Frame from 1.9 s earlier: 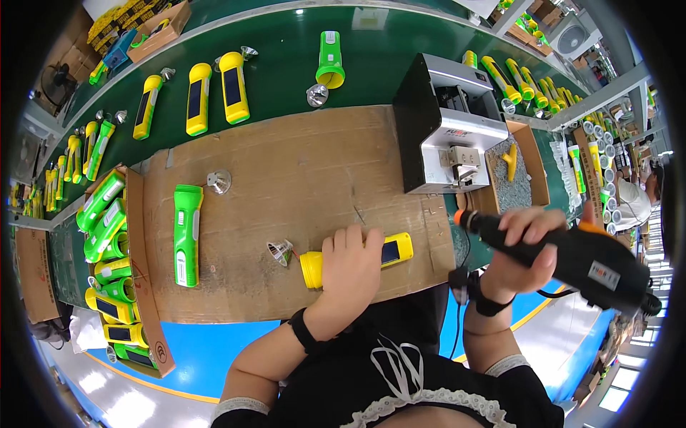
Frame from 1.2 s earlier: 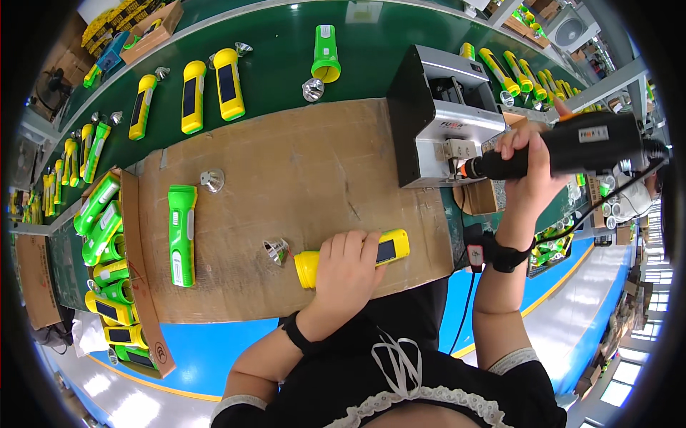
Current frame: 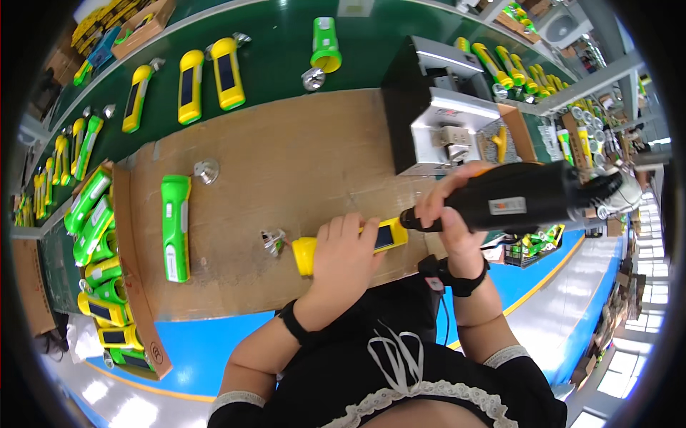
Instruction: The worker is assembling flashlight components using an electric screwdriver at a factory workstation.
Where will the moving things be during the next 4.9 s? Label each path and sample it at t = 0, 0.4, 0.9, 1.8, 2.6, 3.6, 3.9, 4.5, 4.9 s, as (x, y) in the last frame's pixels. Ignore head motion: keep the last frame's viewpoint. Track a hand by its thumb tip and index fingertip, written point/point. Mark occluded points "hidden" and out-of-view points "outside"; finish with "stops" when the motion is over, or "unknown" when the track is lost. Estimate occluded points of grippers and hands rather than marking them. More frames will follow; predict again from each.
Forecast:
black electric screwdriver: (504, 200) (550, 225) (564, 160) (469, 307) (449, 285) (564, 148) (551, 110) (508, 279) (464, 284)
yellow solar flashlight: (350, 244) (348, 247) (345, 250) (342, 247) (331, 251) (350, 246) (357, 244) (348, 245) (344, 243)
left hand: (378, 251)/(376, 222) (373, 254)/(366, 226) (334, 267)/(324, 237) (335, 263)/(331, 235) (334, 259)/(328, 233) (331, 268)/(323, 240) (330, 263)/(320, 234) (338, 265)/(327, 237) (340, 265)/(330, 239)
right hand: (435, 213)/(454, 169) (504, 221)/(535, 159) (535, 138)/(559, 112) (405, 314)/(454, 227) (360, 295)/(393, 224) (532, 131)/(556, 108) (500, 108)/(519, 97) (439, 297)/(476, 193) (404, 293)/(449, 201)

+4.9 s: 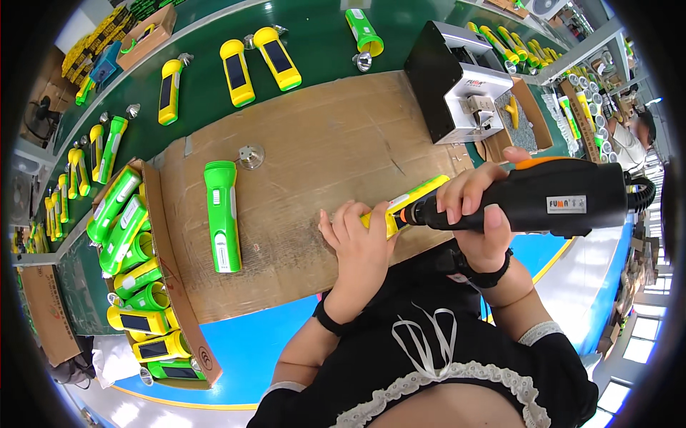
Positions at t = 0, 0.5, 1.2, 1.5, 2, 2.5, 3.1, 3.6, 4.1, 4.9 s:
black electric screwdriver: (531, 200) (485, 184) (584, 181) (566, 189) (564, 143) (550, 84) (563, 214) (561, 214) (538, 204) (565, 104)
yellow solar flashlight: (402, 205) (388, 214) (363, 127) (349, 23) (360, 31) stops
yellow solar flashlight: (277, 58) (277, 58) (277, 58) (277, 58) (250, 59) (377, 238) (393, 216) (394, 216) (393, 217) (392, 223)
left hand: (394, 232)/(385, 206) (387, 228)/(373, 197) (352, 164)/(320, 162) (340, 39)/(306, 48) (268, 70)/(236, 84) (360, 248)/(365, 209) (407, 235)/(385, 209) (408, 236)/(387, 206) (407, 238)/(386, 205) (436, 216)/(431, 191)
right hand: (489, 214)/(504, 140) (409, 206)/(420, 150) (563, 187)/(564, 136) (539, 190)/(547, 152) (537, 131)/(550, 109) (524, 89)/(528, 59) (549, 227)/(555, 167) (545, 226)/(554, 167) (501, 214)/(517, 169) (536, 95)/(552, 69)

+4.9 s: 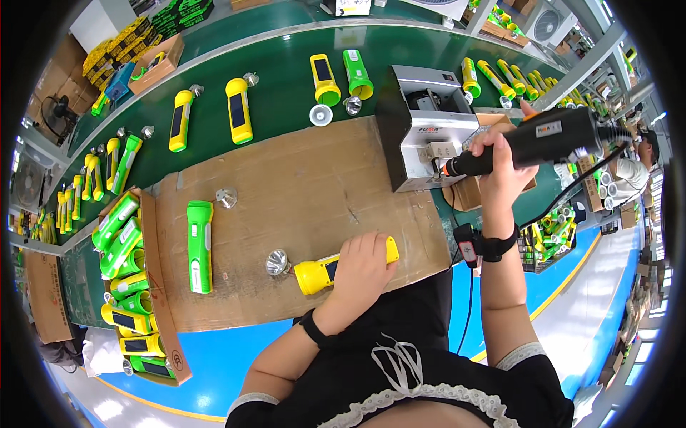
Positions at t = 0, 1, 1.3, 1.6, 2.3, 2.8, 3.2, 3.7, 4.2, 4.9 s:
black electric screwdriver: (533, 142) (524, 127) (527, 219) (501, 233) (458, 205) (547, 160) (519, 121) (461, 275) (428, 255) (549, 172)
yellow solar flashlight: (346, 265) (347, 263) (348, 266) (349, 266) (348, 262) (350, 266) (346, 262) (350, 248) (347, 249) (359, 248)
left hand: (394, 261)/(387, 237) (390, 259)/(382, 226) (389, 262)/(385, 228) (392, 262)/(386, 226) (393, 258)/(382, 215) (375, 271)/(360, 235) (340, 275)/(327, 251) (351, 261)/(335, 237) (351, 261)/(337, 237) (346, 261)/(331, 237)
right hand: (495, 136)/(519, 102) (487, 124)/(505, 90) (500, 223)/(517, 156) (455, 240)/(482, 178) (405, 225)/(415, 186) (517, 143)/(540, 117) (483, 122)/(501, 90) (408, 280)/(444, 212) (364, 261)/(390, 212) (516, 157)/(544, 129)

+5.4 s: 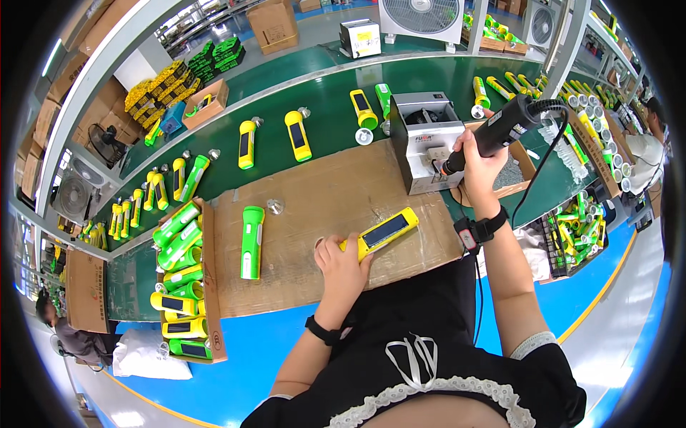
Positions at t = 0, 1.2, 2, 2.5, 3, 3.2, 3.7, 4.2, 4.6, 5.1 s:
black electric screwdriver: (496, 132) (415, 183) (391, 180) (528, 208) (509, 158) (493, 131) (498, 179) (491, 251) (488, 249) (471, 235)
yellow solar flashlight: (377, 235) (369, 245) (374, 238) (334, 115) stops
yellow solar flashlight: (297, 136) (297, 136) (297, 136) (297, 136) (292, 150) (318, 228) (340, 267) (373, 259) stops
left hand: (368, 256)/(355, 235) (375, 256)/(359, 235) (364, 257)/(351, 236) (349, 127)/(323, 132) (307, 158)/(299, 143) (316, 221)/(314, 210) (339, 282)/(341, 247) (392, 270)/(372, 249) (394, 271)/(373, 249) (397, 269)/(377, 249)
right hand: (463, 133)/(483, 110) (374, 203)/(384, 165) (362, 205)/(369, 168) (492, 211)/(510, 176) (474, 156)/(493, 129) (461, 137)/(477, 111) (466, 187)/(475, 149) (453, 257)/(479, 210) (454, 253)/(478, 208) (430, 246)/(447, 211)

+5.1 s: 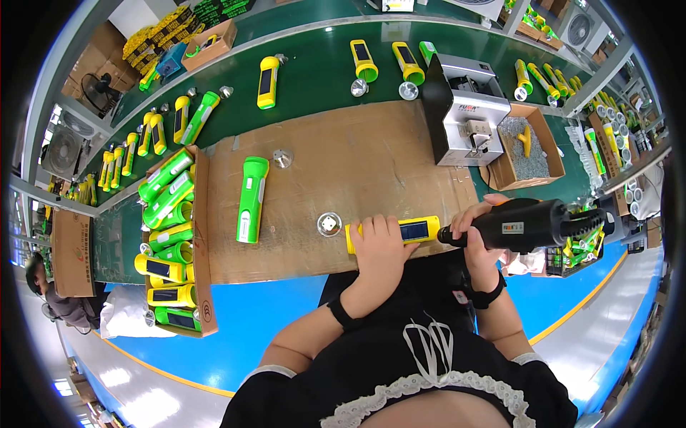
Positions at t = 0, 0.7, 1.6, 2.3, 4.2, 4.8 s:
black electric screwdriver: (511, 226) (542, 114) (523, 198) (479, 166) (492, 221) (456, 202)
yellow solar flashlight: (392, 233) (393, 235) (391, 233) (391, 230) (398, 217) (393, 219)
left hand: (413, 244)/(395, 219) (432, 238)/(427, 215) (433, 237)/(428, 215) (433, 235)/(426, 211) (401, 232)/(391, 204) (398, 231)/(389, 206)
right hand: (465, 229)/(489, 194) (513, 108)/(533, 85) (475, 199)/(502, 161) (442, 185)/(452, 158) (444, 223)/(473, 177) (405, 216)/(429, 178)

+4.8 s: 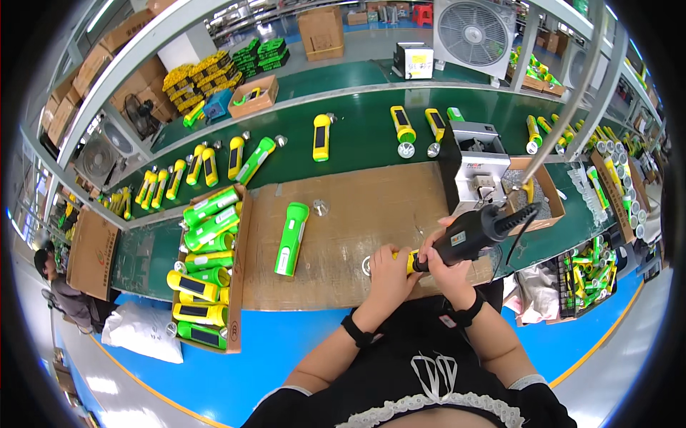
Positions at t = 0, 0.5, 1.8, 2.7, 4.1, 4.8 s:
black electric screwdriver: (463, 239) (546, 179) (473, 205) (443, 194) (540, 179) (525, 151)
yellow solar flashlight: (413, 261) (448, 261) (422, 269) (436, 259) (412, 122) (412, 122)
yellow solar flashlight: (320, 138) (320, 138) (320, 138) (320, 138) (372, 215) (429, 256)
left hand: (416, 272)/(409, 251) (412, 272)/(405, 250) (412, 274)/(403, 252) (405, 275)/(402, 246) (379, 246)/(371, 226) (424, 272)/(428, 251)
right hand: (423, 252)/(441, 220) (518, 174)/(538, 154) (435, 222)/(448, 187) (411, 222)/(417, 195) (512, 177)/(531, 166) (502, 155)/(519, 142)

